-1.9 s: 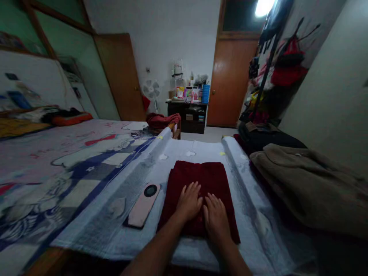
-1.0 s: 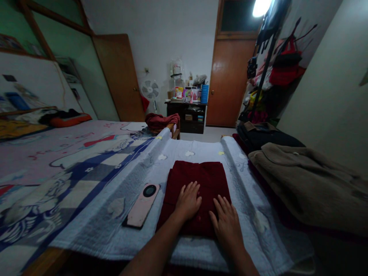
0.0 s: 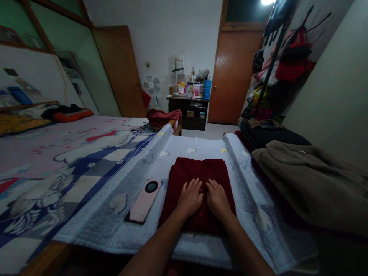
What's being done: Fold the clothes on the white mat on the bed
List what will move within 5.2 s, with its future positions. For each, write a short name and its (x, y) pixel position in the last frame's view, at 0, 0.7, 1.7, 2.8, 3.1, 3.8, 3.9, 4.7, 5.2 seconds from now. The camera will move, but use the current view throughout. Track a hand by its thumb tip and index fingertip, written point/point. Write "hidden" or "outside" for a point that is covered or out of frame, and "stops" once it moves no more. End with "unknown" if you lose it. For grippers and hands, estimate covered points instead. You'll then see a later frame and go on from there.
right hand: (211, 193)/(206, 184) (210, 191)/(213, 181) (205, 177)/(203, 169) (206, 176)/(205, 168) (208, 174)/(209, 167) (212, 174)/(215, 167) stops

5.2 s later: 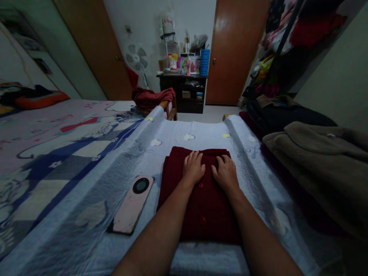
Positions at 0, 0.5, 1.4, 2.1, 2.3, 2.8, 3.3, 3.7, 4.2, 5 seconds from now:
right hand: (213, 165)/(216, 157) (213, 165)/(216, 157) (213, 165)/(214, 157) (213, 165)/(210, 156) (208, 166)/(206, 157) (208, 164)/(204, 154) (208, 162)/(214, 150) (210, 161)/(218, 150) (214, 159)/(222, 151) (208, 164)/(205, 154)

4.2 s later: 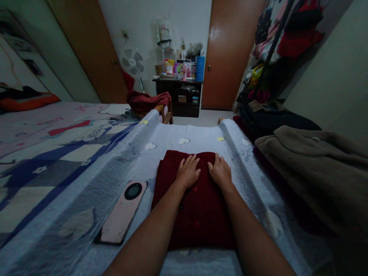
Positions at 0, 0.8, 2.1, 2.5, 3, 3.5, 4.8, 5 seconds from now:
left hand: (199, 170)/(200, 159) (199, 170)/(199, 159) (200, 170)/(199, 159) (199, 170)/(199, 159) (194, 161)/(195, 158) (191, 163)/(192, 159) (183, 160)/(176, 151) (188, 161)/(192, 153)
right hand: (209, 162)/(217, 154) (203, 167)/(200, 158) (206, 168)/(210, 154) (202, 172)/(201, 162) (203, 172)/(201, 162) (197, 175)/(194, 164) (193, 178)/(191, 167) (193, 178)/(191, 166)

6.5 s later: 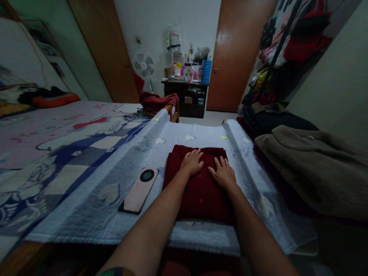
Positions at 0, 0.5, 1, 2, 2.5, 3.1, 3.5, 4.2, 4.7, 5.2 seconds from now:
left hand: (202, 162)/(203, 153) (202, 162)/(203, 153) (201, 161)/(202, 154) (195, 188)/(196, 177) (195, 187)/(196, 177) (194, 186)/(195, 178) (191, 187)/(192, 178) (182, 187)/(180, 175) (196, 189)/(199, 179) (197, 191)/(199, 179)
right hand: (209, 167)/(215, 158) (213, 174)/(212, 163) (200, 179)/(201, 169) (204, 180)/(202, 174) (212, 184)/(213, 174) (199, 191)/(196, 180) (199, 192)/(197, 181) (199, 191)/(197, 181) (200, 192)/(197, 180) (201, 192)/(202, 181)

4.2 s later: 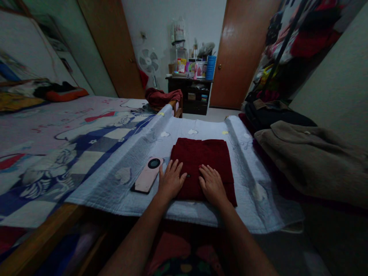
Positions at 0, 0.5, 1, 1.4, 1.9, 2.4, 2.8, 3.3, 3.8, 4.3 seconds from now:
left hand: (185, 173)/(184, 163) (198, 176)/(201, 168) (198, 177)/(200, 168) unknown
right hand: (200, 177)/(199, 169) (201, 178)/(199, 169) (202, 178)/(203, 169) (210, 181)/(212, 171) (212, 181)/(217, 170) (214, 180)/(220, 170) (218, 179)/(220, 170) (219, 173)/(222, 165) (205, 162)/(207, 154) (206, 162)/(208, 154)

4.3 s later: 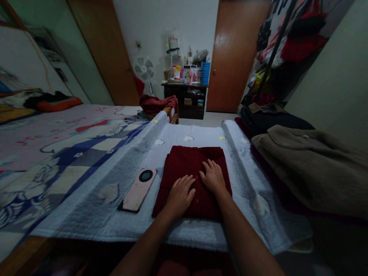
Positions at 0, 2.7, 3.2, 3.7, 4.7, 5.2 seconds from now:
dark red folded shirt: (195, 180) (195, 180) (196, 180) (197, 162) (202, 153) (196, 176)
left hand: (193, 190)/(196, 179) (180, 157)/(180, 158) (180, 154)/(181, 155) (179, 139)/(180, 134) (177, 158)/(172, 147) (171, 194)/(168, 186)
right hand: (201, 172)/(204, 162) (213, 157)/(212, 157) (214, 159)/(213, 159) (219, 141)/(217, 140) (227, 162)/(228, 157) (227, 194)/(232, 179)

